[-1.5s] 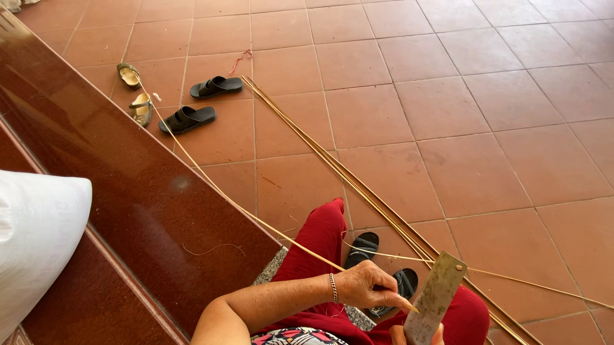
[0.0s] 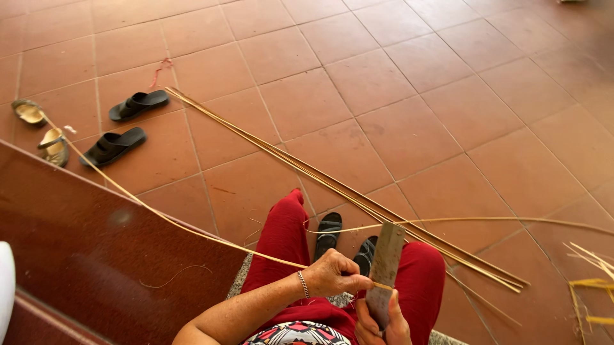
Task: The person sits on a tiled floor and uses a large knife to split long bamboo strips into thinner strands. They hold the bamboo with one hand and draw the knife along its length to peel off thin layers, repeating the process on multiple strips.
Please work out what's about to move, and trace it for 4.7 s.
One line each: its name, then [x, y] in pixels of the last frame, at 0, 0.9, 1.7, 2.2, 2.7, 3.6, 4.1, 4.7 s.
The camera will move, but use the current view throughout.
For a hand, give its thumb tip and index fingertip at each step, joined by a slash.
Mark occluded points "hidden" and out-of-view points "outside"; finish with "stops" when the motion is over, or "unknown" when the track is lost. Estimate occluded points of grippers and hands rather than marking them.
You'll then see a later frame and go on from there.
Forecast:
large knife with wooden handle: [384, 273] [387, 273] [442, 243] [500, 252] [452, 249] [397, 216] [423, 200] [449, 213]
long bamboo strip: [173, 222] [223, 233] [300, 238] [328, 218] [332, 194] [351, 209] [378, 207] [410, 225]
left hand: [369, 284]/[357, 288] [390, 269]/[388, 262] [279, 171]/[285, 170] [176, 129]/[191, 132] [300, 141]/[309, 142] [355, 166]/[374, 138] [382, 199]/[382, 182] [479, 186]/[464, 187]
right hand: [401, 290]/[372, 317] [403, 271]/[380, 278] [459, 239]/[432, 231] [520, 249]/[491, 241] [471, 257]/[436, 230] [395, 215]/[389, 208] [420, 201]/[412, 197] [439, 212]/[434, 207]

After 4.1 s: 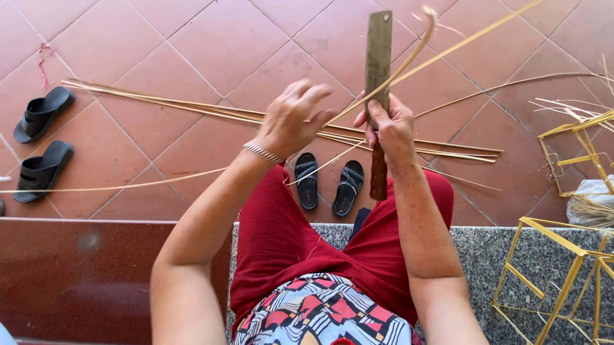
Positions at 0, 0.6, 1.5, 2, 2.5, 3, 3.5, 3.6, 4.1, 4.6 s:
large knife with wooden handle: [378, 96] [410, 100] [465, 100] [489, 98] [357, 132] [334, 140] [324, 129] [333, 124] [387, 110] [438, 103]
long bamboo strip: [331, 122] [371, 129] [371, 122] [340, 126] [338, 136] [344, 132] [332, 118] [320, 127] [314, 122] [319, 127]
left hand: [331, 113]/[325, 92] [437, 57]/[420, 65] [249, 106]/[261, 107] [165, 126]/[177, 122] [211, 99]/[223, 95] [230, 82]/[247, 64] [317, 102]/[312, 110] [297, 100]/[302, 107] [205, 123]/[217, 124] [167, 148]/[179, 147]
right hand: [376, 98]/[365, 96] [399, 102]/[393, 97] [455, 102]/[451, 103] [477, 96]/[472, 95] [351, 135]/[349, 138] [330, 147]/[328, 145] [318, 136]/[314, 134] [327, 127]/[325, 125] [381, 113]/[379, 109] [429, 108]/[427, 101]

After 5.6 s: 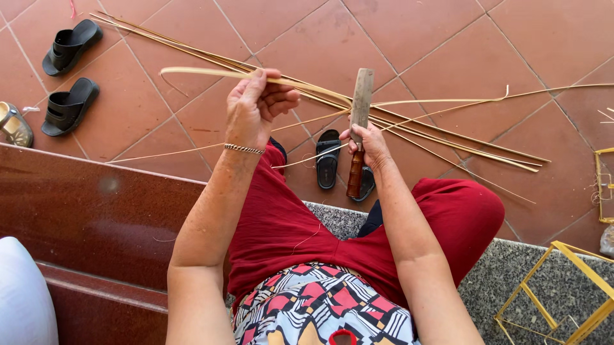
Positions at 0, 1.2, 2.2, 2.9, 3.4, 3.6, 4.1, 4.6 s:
large knife with wooden handle: [360, 120] [395, 61] [264, 315] [322, 185] [371, 84] [381, 72] [399, 70] [329, 108]
long bamboo strip: [345, 105] [372, 65] [306, 319] [288, 235] [301, 168] [294, 155] [280, 136] [305, 125]
left hand: [257, 71]/[275, 74] [327, 83]/[330, 87] [208, 248]/[209, 227] [226, 224]/[217, 223] [251, 175]/[237, 174] [241, 162]/[230, 165] [267, 142]/[266, 142] [291, 128]/[288, 130]
right hand: [355, 124]/[350, 117] [384, 70]/[376, 57] [272, 313]/[256, 292] [322, 238]/[314, 219] [362, 117]/[356, 106] [373, 95]/[367, 88] [388, 82]/[379, 63] [322, 126]/[313, 117]

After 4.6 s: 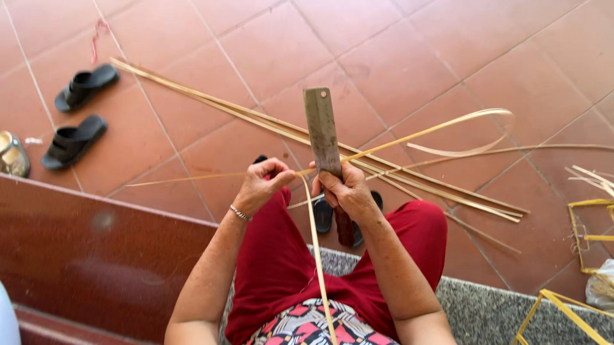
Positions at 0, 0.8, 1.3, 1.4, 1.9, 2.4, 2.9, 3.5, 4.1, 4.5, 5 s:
large knife with wooden handle: [328, 158] [357, 143] [369, 138] [372, 141] [365, 140] [328, 149] [335, 157] [337, 158] [316, 166] [255, 223] [204, 340]
long bamboo strip: [305, 172] [312, 166] [310, 161] [309, 162] [312, 149] [328, 154] [320, 164] [321, 159] [332, 158] [313, 223] [262, 301]
left hand: [292, 175]/[289, 176] [298, 171]/[301, 170] [296, 167]/[296, 168] [296, 166]/[296, 166] [295, 154]/[294, 155] [316, 156]/[306, 163] [311, 160]/[311, 164] [307, 159]/[308, 163] [297, 176]/[297, 176] [243, 249]/[232, 246] [183, 335]/[169, 314]
right hand: [322, 172]/[314, 165] [351, 147]/[347, 145] [362, 140]/[359, 140] [365, 140]/[362, 140] [359, 143]/[347, 134] [322, 155]/[318, 156] [319, 152]/[318, 153] [326, 153]/[319, 149] [314, 184]/[304, 173] [269, 260]/[259, 245] [231, 337]/[200, 318]

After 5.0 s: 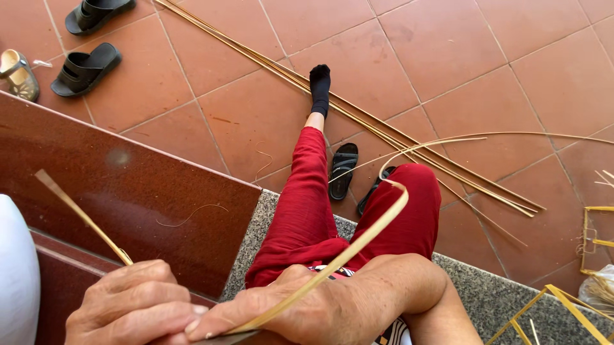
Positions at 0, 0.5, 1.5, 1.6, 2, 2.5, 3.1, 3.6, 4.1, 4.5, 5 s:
large knife with wooden handle: [225, 338] [242, 208] [342, 113] [345, 115] [350, 118] [372, 111] [365, 119] [312, 147] [330, 133] [332, 134] [337, 130]
long bamboo strip: [288, 302] [244, 257] [279, 175] [283, 173] [288, 165] [291, 148] [291, 138] [314, 157] [307, 147] [307, 151] [312, 151]
left hand: [202, 326]/[187, 303] [204, 257]/[188, 263] [262, 176]/[251, 175] [265, 175]/[256, 173] [280, 170]/[279, 167] [272, 157]/[271, 157] [272, 149]/[272, 145] [294, 154]/[287, 156] [296, 152]/[298, 150] [300, 156]/[303, 156] [294, 164]/[293, 159]
right hand: [252, 337]/[222, 315] [270, 260]/[257, 248] [335, 134]/[326, 120] [338, 130]/[331, 118] [346, 124]/[341, 116] [364, 113]/[363, 108] [361, 131]/[346, 111] [309, 154]/[302, 152] [324, 138]/[322, 135] [324, 138]/[323, 137] [330, 132]/[325, 128]

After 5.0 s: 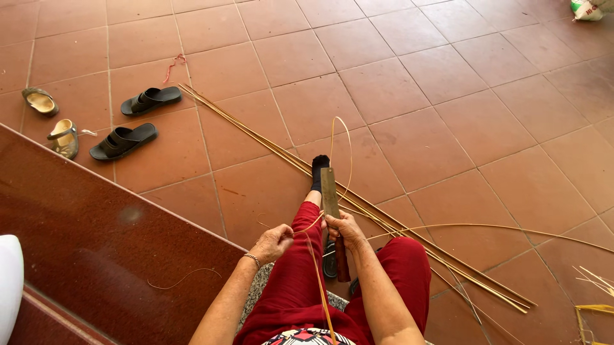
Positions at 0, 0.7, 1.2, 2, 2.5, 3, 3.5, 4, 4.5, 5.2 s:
large knife with wooden handle: [332, 213] [346, 221] [347, 212] [320, 227] [323, 226] [327, 225] [331, 223] [338, 224] [335, 226] [303, 230]
long bamboo strip: [309, 229] [307, 234] [302, 221] [306, 234] [302, 236] [303, 231] [306, 233] [307, 233] [305, 235] [295, 110]
left hand: [292, 240]/[292, 235] [304, 237]/[299, 236] [293, 229]/[292, 234] [310, 230]/[307, 231] [300, 235]/[297, 235] [304, 222]/[299, 224] [302, 231]/[295, 237] [290, 222]/[290, 227] [286, 230]/[287, 227] [216, 227]/[217, 235]
right hand: [326, 214]/[322, 211] [331, 211]/[330, 208] [338, 204]/[333, 199] [310, 227]/[309, 225] [307, 223]/[308, 220] [314, 223]/[312, 218] [317, 221]/[316, 218] [323, 220]/[322, 218] [322, 222]/[320, 221] [296, 234]/[296, 231]

